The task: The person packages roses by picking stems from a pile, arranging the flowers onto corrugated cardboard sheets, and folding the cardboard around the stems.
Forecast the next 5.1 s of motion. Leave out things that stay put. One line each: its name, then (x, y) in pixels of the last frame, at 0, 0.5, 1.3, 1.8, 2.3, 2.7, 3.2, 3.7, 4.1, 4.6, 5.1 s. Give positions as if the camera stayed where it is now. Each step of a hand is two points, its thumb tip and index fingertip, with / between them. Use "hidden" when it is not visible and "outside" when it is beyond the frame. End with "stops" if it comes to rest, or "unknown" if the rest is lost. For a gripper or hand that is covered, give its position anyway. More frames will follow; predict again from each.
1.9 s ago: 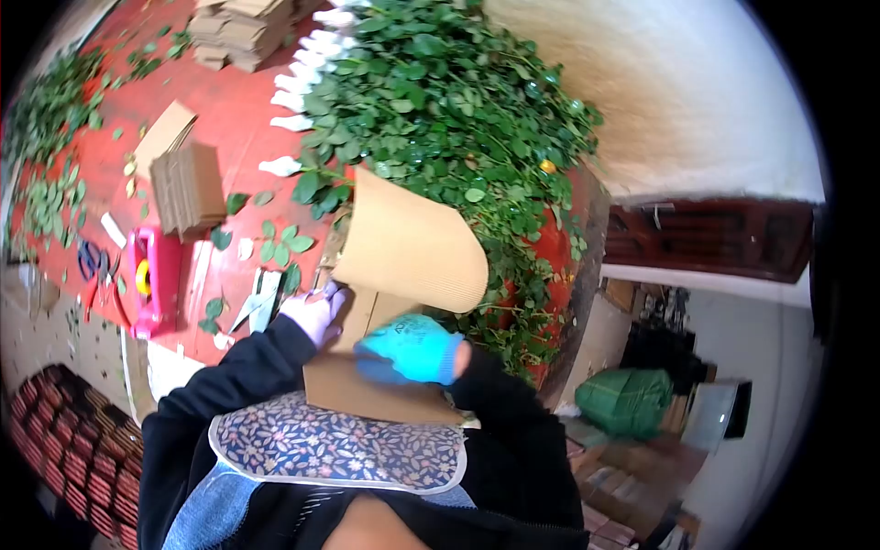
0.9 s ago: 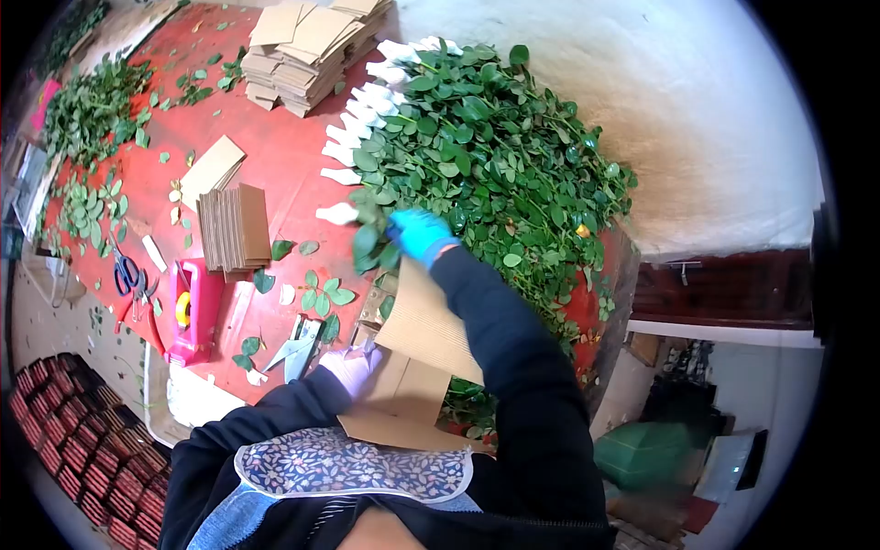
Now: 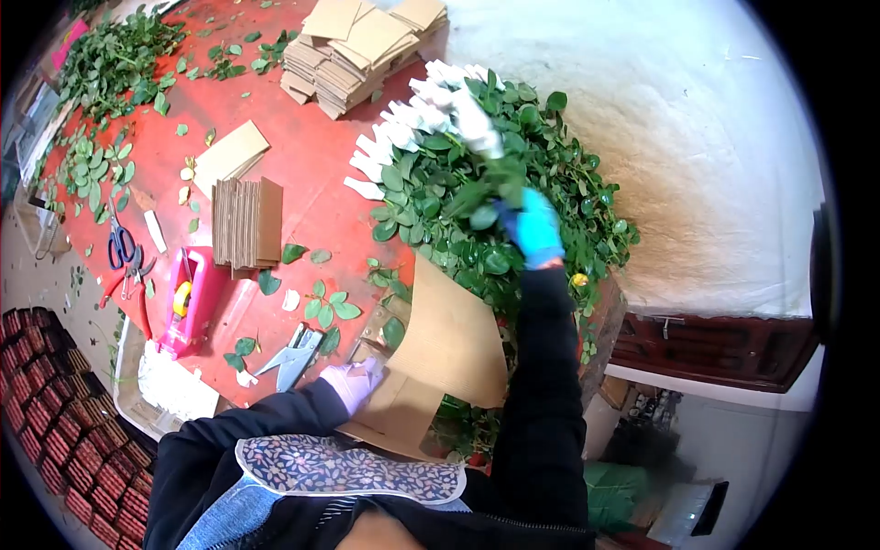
bunch of long-stemmed roses: (506, 192) (695, 368) (449, 214) (545, 216) (466, 229) (415, 232) (537, 227) (702, 315) (609, 270) (456, 206) (550, 276)
left hand: (367, 384)/(374, 377) (364, 401)/(370, 377) (364, 400)/(370, 376) (374, 382)/(373, 376) (372, 384)/(377, 377) (371, 382)/(375, 376) (368, 387)/(377, 376) (363, 402)/(382, 371) (362, 401)/(382, 370) (363, 400)/(371, 377) (365, 393)/(375, 379)
right hand: (500, 208)/(502, 189) (726, 375)/(727, 345) (450, 225)/(458, 202) (525, 226)/(526, 213) (470, 243)/(473, 228) (427, 250)/(430, 223) (537, 240)/(532, 234) (705, 327)/(697, 307) (604, 267)/(598, 255) (469, 231)/(470, 208) (567, 299)/(573, 276)

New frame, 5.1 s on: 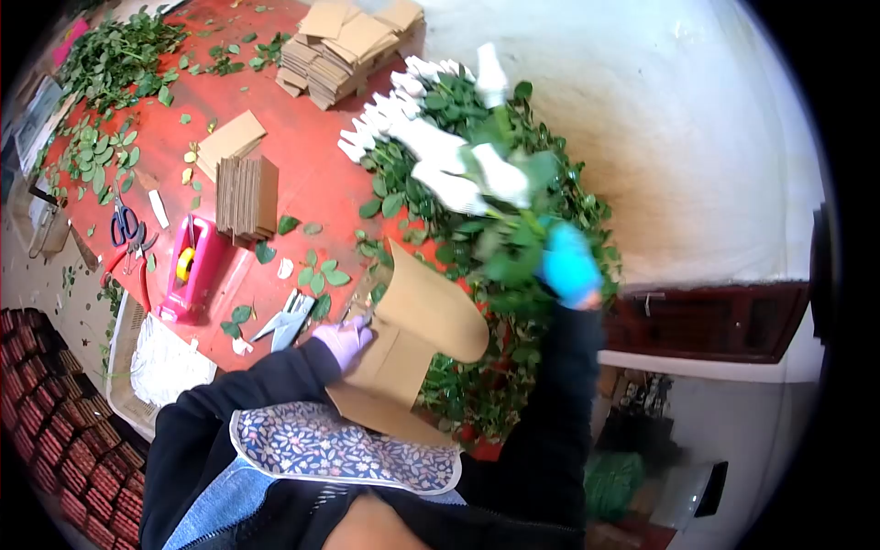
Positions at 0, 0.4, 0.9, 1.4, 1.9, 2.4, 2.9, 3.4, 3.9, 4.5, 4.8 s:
bunch of long-stemmed roses: (520, 227) (485, 400) (437, 393) (420, 382) (430, 381) (415, 383) (438, 388) (408, 368) (405, 370) (428, 378) (416, 376)
left hand: (356, 352)/(365, 338) (349, 332)/(361, 330) (349, 366)/(358, 336) (360, 368)/(376, 335) (354, 371)/(363, 360) (357, 368)/(370, 358) (352, 365)/(371, 359) (350, 362)/(377, 350) (350, 360)/(376, 349) (357, 350)/(385, 346) (350, 357)/(377, 347)
right hand: (537, 247)/(541, 226) (506, 408)/(500, 392) (459, 411)/(446, 403) (437, 397)/(433, 387) (458, 388)/(451, 368) (441, 394)/(436, 382) (483, 391)/(480, 373) (428, 365)/(430, 348) (430, 367)/(430, 349) (482, 381)/(476, 356) (452, 396)/(449, 380)

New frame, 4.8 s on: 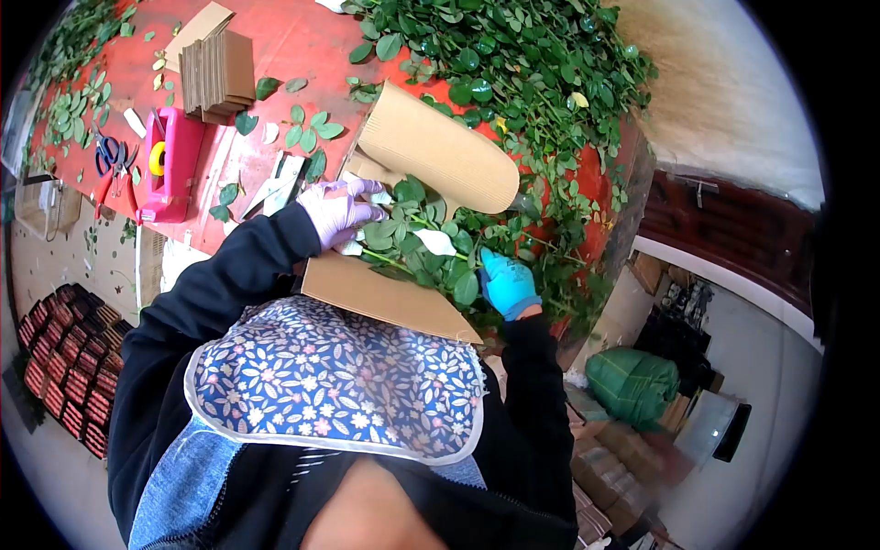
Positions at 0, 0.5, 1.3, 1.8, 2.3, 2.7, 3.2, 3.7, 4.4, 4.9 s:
bunch of long-stemmed roses: (437, 247) (429, 239) (419, 237) (418, 252) (407, 255) (406, 248) (402, 249) (404, 248) (404, 244) (410, 237)
white mesh bud sleeves: hidden hidden (385, 188) (385, 188) (385, 194) (301, 164) (287, 153) (329, 207) (308, 208) (316, 228)
left hand: (352, 228)/(383, 212) (346, 226)/(376, 211) (349, 233)/(385, 204) (361, 226)/(370, 208) (366, 182)/(367, 197) (304, 172)/(302, 174) (270, 135)/(278, 141) (348, 213)/(342, 210) (327, 222)/(316, 221) (323, 240)/(324, 225)
right hand: (484, 273)/(481, 252) (460, 238)/(460, 202) (411, 212)/(415, 175) (418, 231)/(415, 197) (421, 215)/(416, 199) (420, 212)/(414, 193) (419, 220)/(413, 191) (407, 234)/(404, 220) (403, 247)/(402, 238) (423, 250)/(417, 223)

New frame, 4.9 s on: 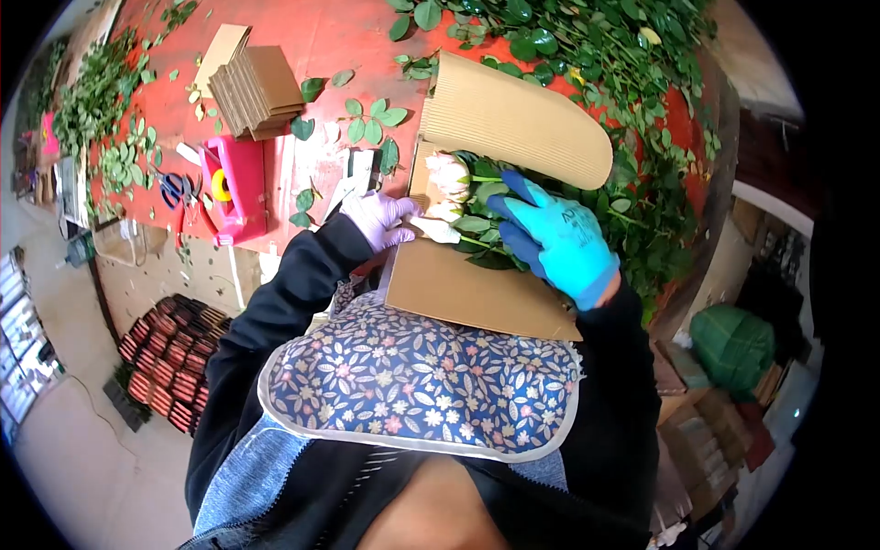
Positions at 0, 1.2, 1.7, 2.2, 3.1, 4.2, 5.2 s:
bunch of long-stemmed roses: (498, 217) (511, 203) (508, 203) (500, 207) (498, 214) (505, 208) (495, 231)
left hand: (410, 231)/(410, 215) (406, 201)/(419, 184) (417, 207)/(430, 183) (421, 246)/(432, 248) (436, 223)/(444, 221) (428, 230)/(453, 217) (436, 227)/(460, 222)
right hand: (511, 231)/(500, 203) (464, 240)/(475, 240) (469, 242)/(474, 239) (469, 226)/(485, 218) (472, 203)/(485, 199) (480, 267)/(484, 264) (483, 187)/(480, 175)

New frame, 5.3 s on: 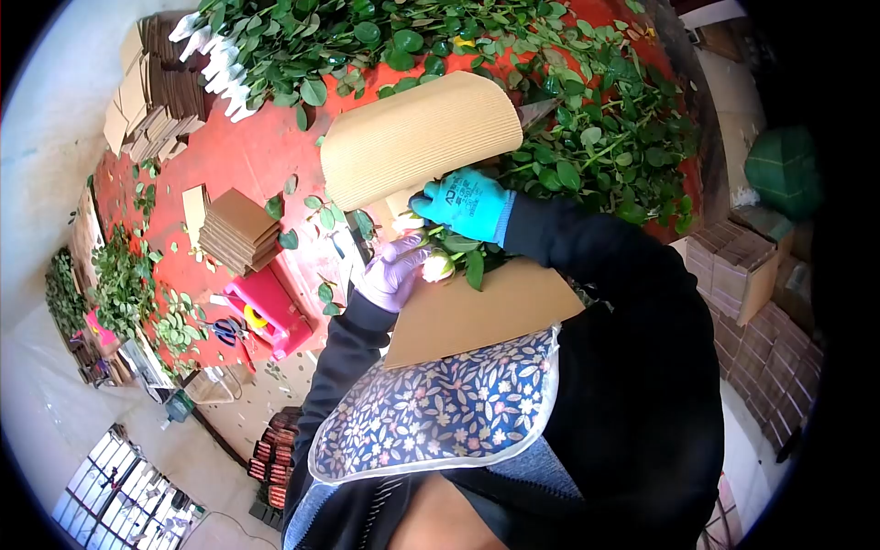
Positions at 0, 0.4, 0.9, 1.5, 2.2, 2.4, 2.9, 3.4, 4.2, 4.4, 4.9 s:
bunch of long-stemmed roses: (470, 239) (472, 238) (471, 229) (464, 231) (465, 234) (465, 230) (457, 226) (456, 220) (450, 228) stops
left hand: (420, 263)/(430, 251) (415, 262)/(423, 245) (413, 253)/(422, 233) (413, 254)/(429, 235) (404, 226)/(410, 215) (407, 225)/(412, 212) (376, 263)/(384, 244) (373, 256)/(376, 237) (403, 247)/(409, 222) (408, 251)/(416, 228) (417, 264)/(419, 231)
right hand: (437, 210)/(428, 201) (439, 213)/(420, 201) (470, 256)/(471, 251) (432, 190)/(419, 174) (442, 208)/(421, 187) (447, 203)/(430, 186) (426, 206)/(422, 185) (428, 215)/(431, 199) (432, 209)/(437, 204) (413, 210)/(411, 193) (413, 201)/(414, 187)

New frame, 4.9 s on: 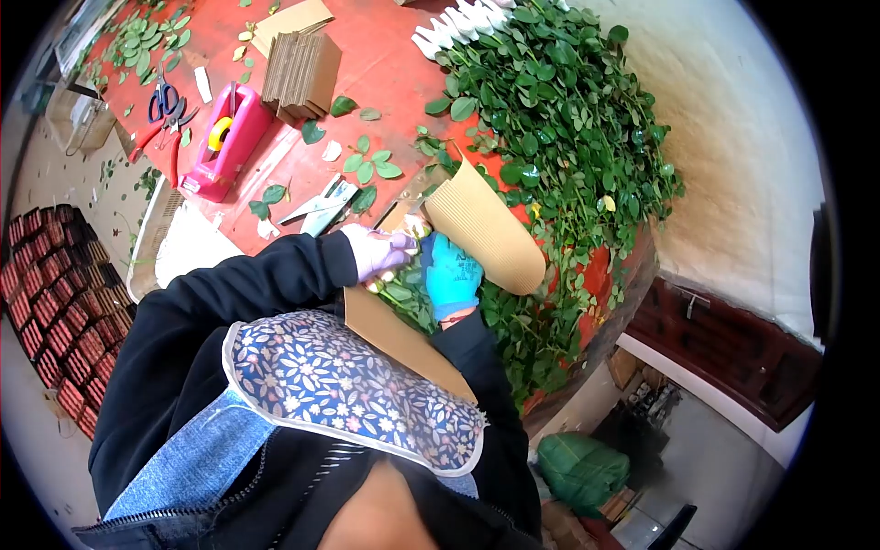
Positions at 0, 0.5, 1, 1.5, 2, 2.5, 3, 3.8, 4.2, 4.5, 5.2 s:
large corrugated cardboard sheet: (467, 245) (467, 245) (480, 259) (412, 263) (404, 279) (422, 281) (416, 288) stops
small cardboard divider: hidden hidden hidden hidden (300, 60) (401, 256) (381, 241) (394, 243) (392, 248) (397, 253) (416, 246)
left hand: (376, 276)/(402, 261) (400, 259)/(417, 249) (392, 243)/(409, 232) (347, 219)/(365, 222) (303, 73)/(291, 55) (379, 262)/(373, 255) (358, 243)/(354, 243) (364, 259)/(365, 265) (368, 257)/(379, 243) (367, 256)/(376, 245) (385, 259)/(419, 218)
right hand: (428, 244)/(438, 239) (463, 280)/(472, 255) (596, 318)/(587, 269) (402, 281)/(416, 243) (395, 285)/(417, 240) (407, 296)/(422, 283) (382, 279)/(387, 231) (392, 285)/(395, 237) (393, 285)/(396, 243) (398, 283)/(397, 243) (403, 286)/(420, 246)

